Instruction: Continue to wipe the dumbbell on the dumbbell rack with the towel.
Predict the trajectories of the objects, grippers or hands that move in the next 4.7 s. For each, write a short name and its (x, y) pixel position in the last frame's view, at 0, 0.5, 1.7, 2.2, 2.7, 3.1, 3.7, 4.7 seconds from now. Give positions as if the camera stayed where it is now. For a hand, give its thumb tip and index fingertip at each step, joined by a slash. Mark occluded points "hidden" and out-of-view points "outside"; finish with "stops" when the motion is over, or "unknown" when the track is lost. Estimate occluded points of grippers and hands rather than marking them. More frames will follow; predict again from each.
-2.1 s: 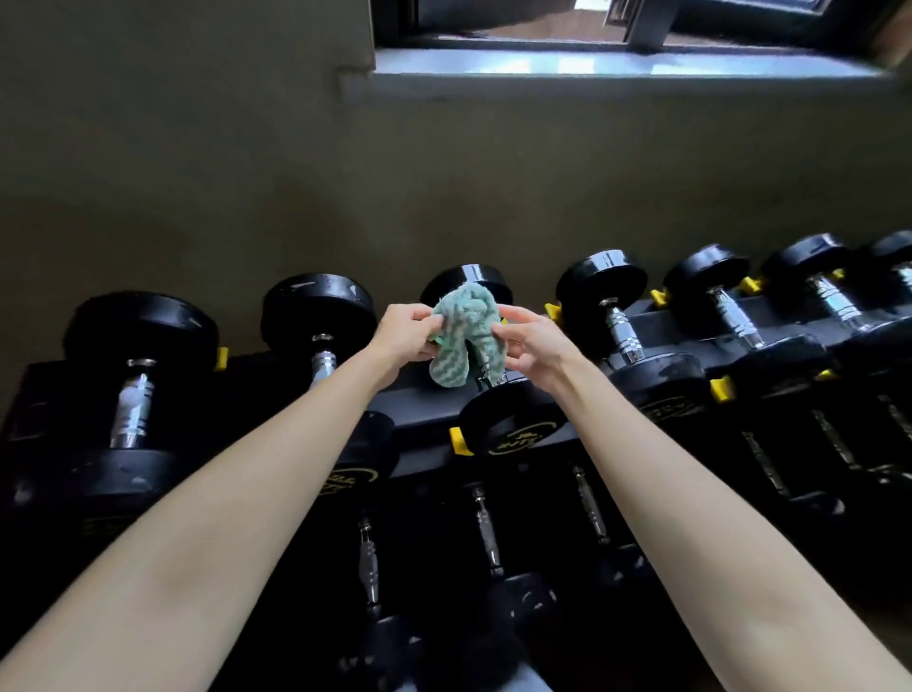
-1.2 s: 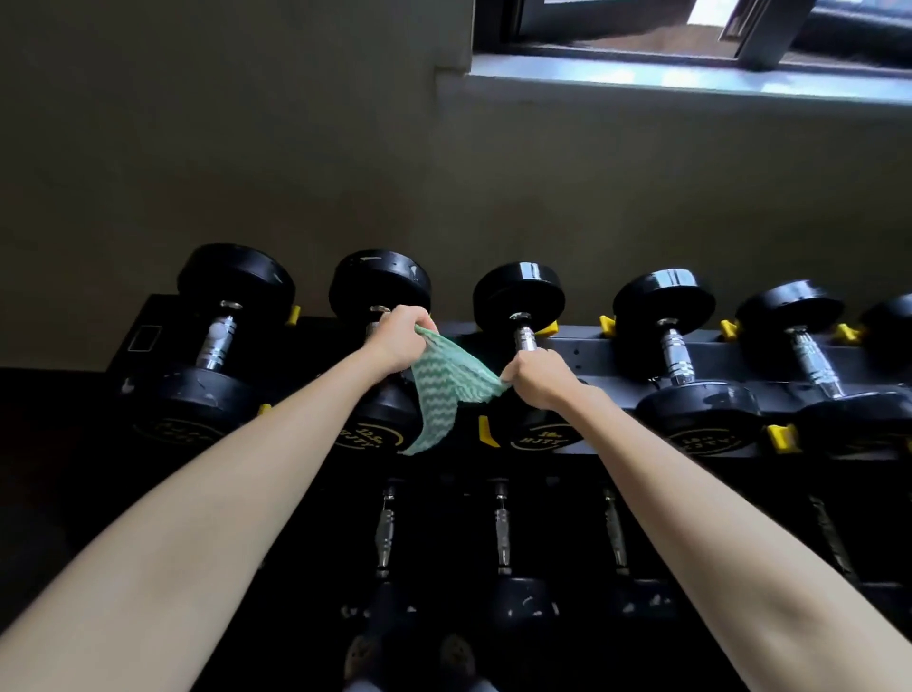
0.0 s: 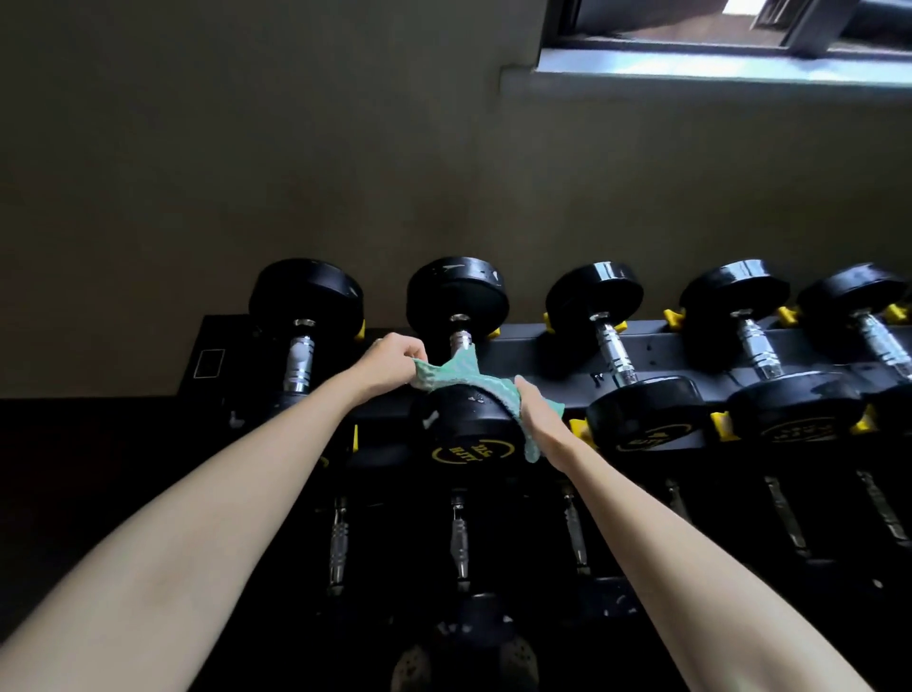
green zigzag-patterned towel: (473, 377) (447, 396) (485, 416) (563, 431) (600, 397) (566, 322) (517, 391) (462, 401)
left hand: (417, 379)/(421, 377) (385, 441)/(387, 445) (475, 402)/(427, 396) (570, 442)/(568, 449) (604, 376)/(597, 369) (522, 308)/(520, 290) (441, 373)/(486, 384) (395, 455)/(423, 459)
right hand: (519, 378)/(515, 384) (470, 396)/(480, 378) (525, 376)/(508, 397) (620, 387)/(561, 419) (630, 394)/(584, 358) (601, 317)/(619, 329) (543, 412)/(513, 391) (483, 435)/(444, 412)

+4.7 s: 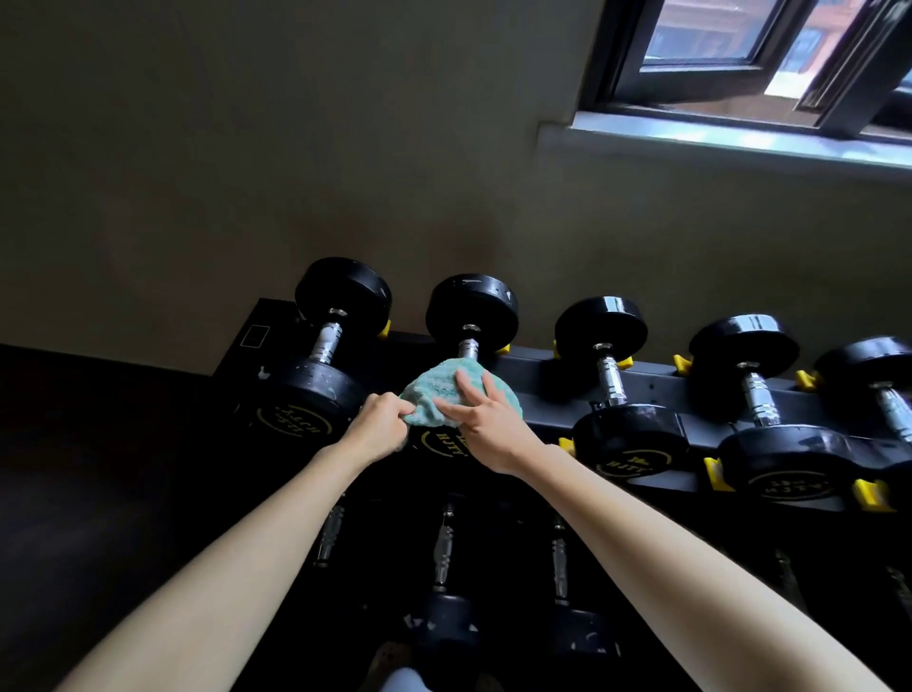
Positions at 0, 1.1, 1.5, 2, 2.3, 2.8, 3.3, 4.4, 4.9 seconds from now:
green zigzag-patterned towel: (453, 390) (565, 431) (540, 396) (512, 425) (495, 412) (433, 383) (448, 443) (548, 335) (513, 316)
left hand: (386, 425)/(409, 434) (548, 410)/(564, 402) (544, 376)/(534, 378) (493, 396)/(507, 396) (383, 385)/(399, 378) (361, 383)/(377, 378) (375, 384)/(389, 387) (434, 305)/(433, 295) (414, 315)/(430, 310)
right hand: (466, 423)/(437, 399) (574, 395)/(546, 393) (563, 373)/(546, 364) (516, 374)/(487, 399) (509, 396)/(502, 396) (393, 417)/(402, 418) (424, 465)/(450, 485) (564, 333)/(551, 324) (522, 310)/(513, 304)

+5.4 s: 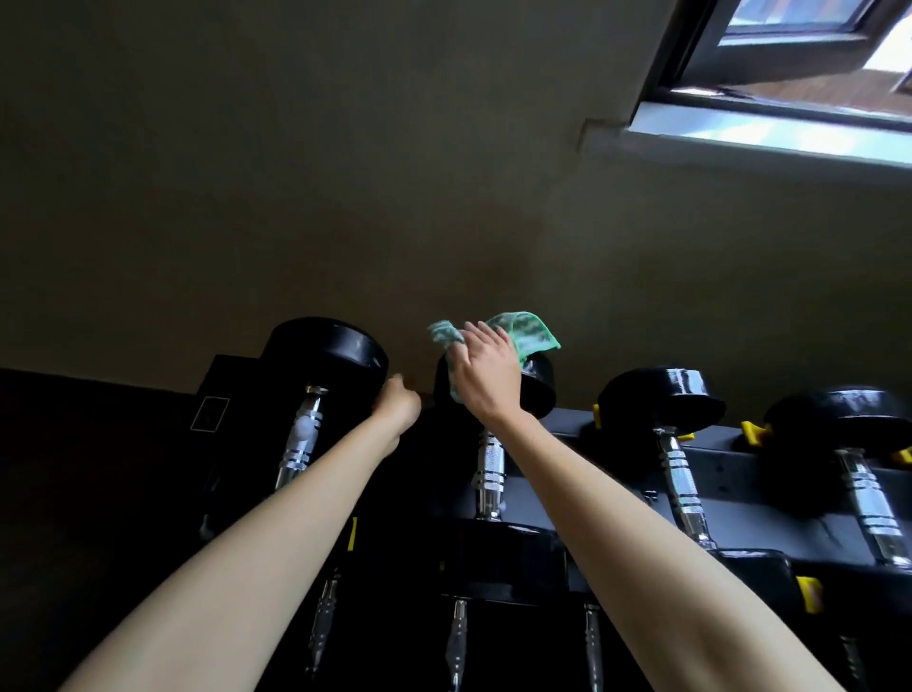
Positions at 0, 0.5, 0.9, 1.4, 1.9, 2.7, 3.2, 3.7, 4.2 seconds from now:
green zigzag-patterned towel: (502, 340) (431, 440) (475, 408) (498, 430) (567, 435) (516, 474) (508, 483) (516, 432) (494, 412)
left hand: (415, 401)/(408, 382) (375, 392)/(392, 389) (421, 362)/(451, 401) (479, 407)/(508, 400) (422, 408)/(453, 416) (431, 482)/(439, 486) (421, 492)/(433, 492) (482, 420)/(493, 438) (438, 402)/(466, 390)
right hand: (461, 336)/(458, 330) (437, 404)/(436, 420) (505, 403)/(469, 383) (531, 418)/(504, 403) (563, 442)/(559, 416) (521, 508)/(498, 459) (517, 499)/(488, 482) (525, 425)/(507, 409) (523, 421)/(519, 404)

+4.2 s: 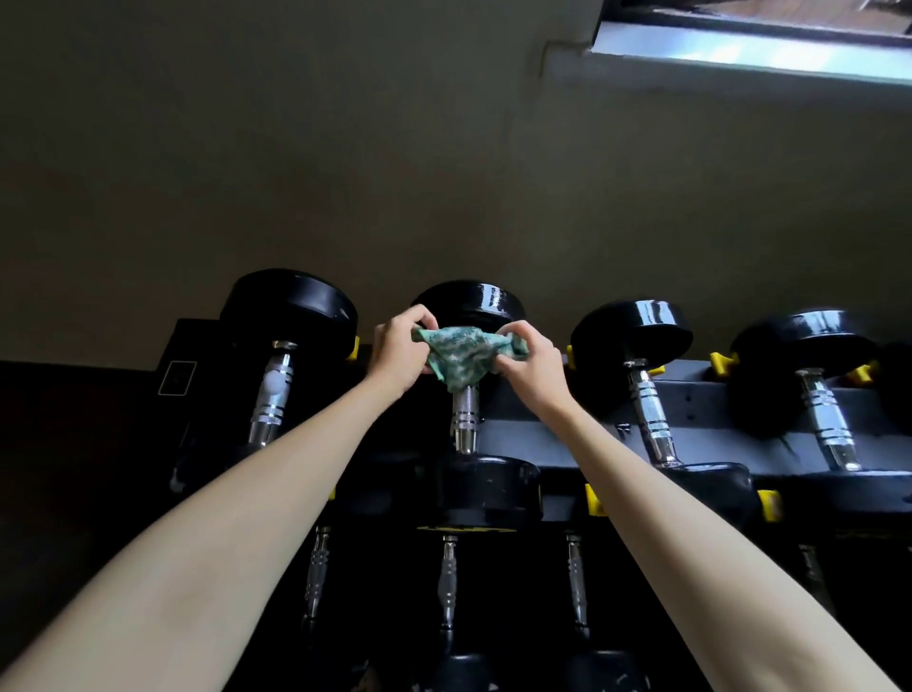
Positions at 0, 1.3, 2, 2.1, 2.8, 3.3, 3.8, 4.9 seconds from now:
green zigzag-patterned towel: (466, 354) (472, 436) (522, 426) (538, 429) (350, 498) (340, 549) (286, 653) (329, 645)
left hand: (409, 347)/(437, 333) (451, 437)/(439, 440) (513, 400)/(488, 403) (527, 422)/(522, 402) (341, 433)/(385, 424) (321, 484)/(331, 491) (316, 522)/(338, 534) (295, 490)/(302, 413)
right hand: (496, 360)/(490, 344) (491, 450)/(490, 449) (542, 435)/(541, 432) (565, 447)/(568, 435) (357, 533)/(346, 555) (346, 532)/(334, 527) (309, 604)/(312, 596) outside/(295, 587)

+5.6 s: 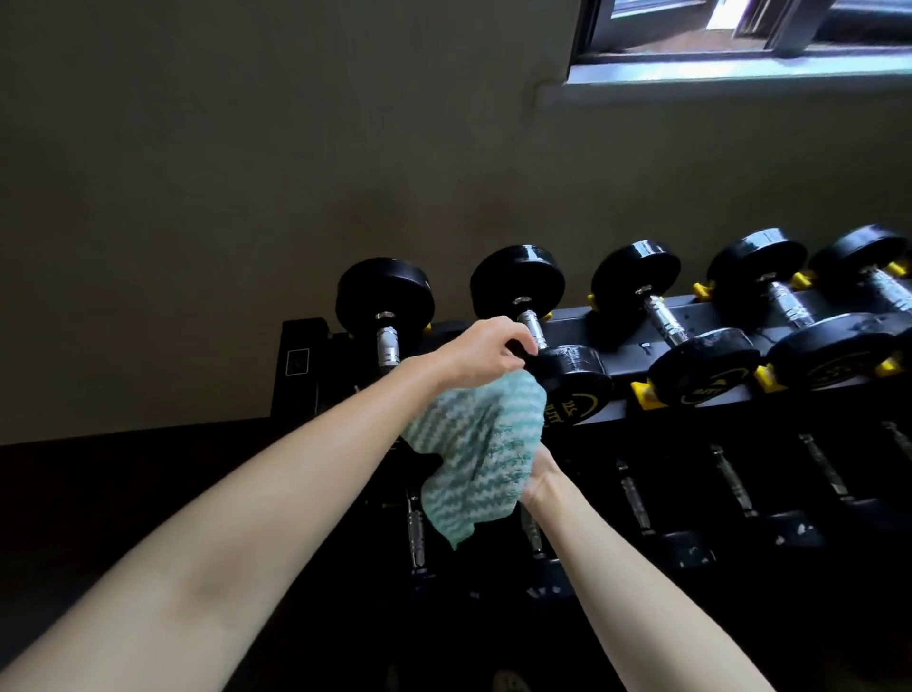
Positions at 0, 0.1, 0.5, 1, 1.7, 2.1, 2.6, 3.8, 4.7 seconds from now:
green zigzag-patterned towel: (480, 448) (497, 445) (494, 446) (442, 444) (440, 396) (388, 382) (360, 394) (360, 416) (437, 391)
left hand: (518, 354)/(531, 352) (481, 336)/(502, 321) (333, 366)/(340, 351) (312, 383)/(325, 373) (307, 386)/(319, 374) (272, 392)/(282, 373) (222, 398)/(232, 392) (242, 434)/(253, 421) (432, 364)/(446, 374)
right hand: (482, 419)/(465, 422) (510, 408)/(495, 424) (488, 423)/(486, 420) (459, 403)/(441, 416) (424, 390)/(418, 394) (360, 395)/(368, 413) (294, 413)/(307, 420) (333, 470)/(328, 460) (458, 341)/(445, 326)

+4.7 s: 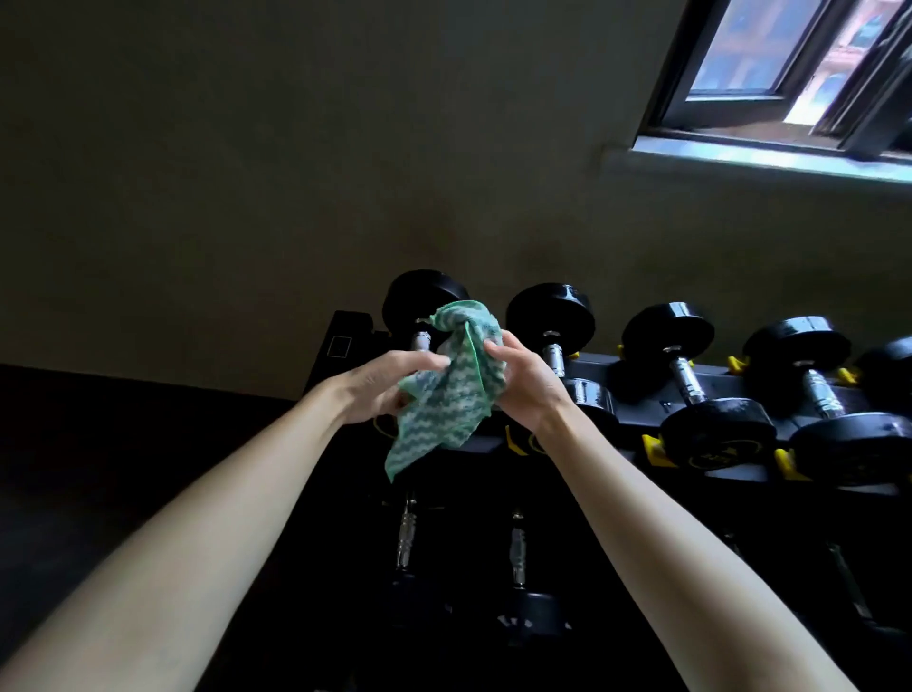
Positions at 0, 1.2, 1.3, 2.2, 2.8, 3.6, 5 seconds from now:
green zigzag-patterned towel: (450, 385) (432, 297) (429, 305) (426, 336) (422, 367) (434, 328) (485, 364)
left hand: (451, 360)/(462, 374) (382, 285)/(398, 271) (375, 295)/(392, 289) (417, 314)/(405, 328) (419, 352)/(411, 361) (432, 300)/(442, 317) (365, 335)/(382, 336)
right hand: (478, 346)/(470, 331) (467, 295)/(464, 279) (467, 304)/(467, 291) (430, 328)/(430, 332) (433, 364)/(435, 364) (456, 320)/(444, 317) (480, 355)/(487, 360)

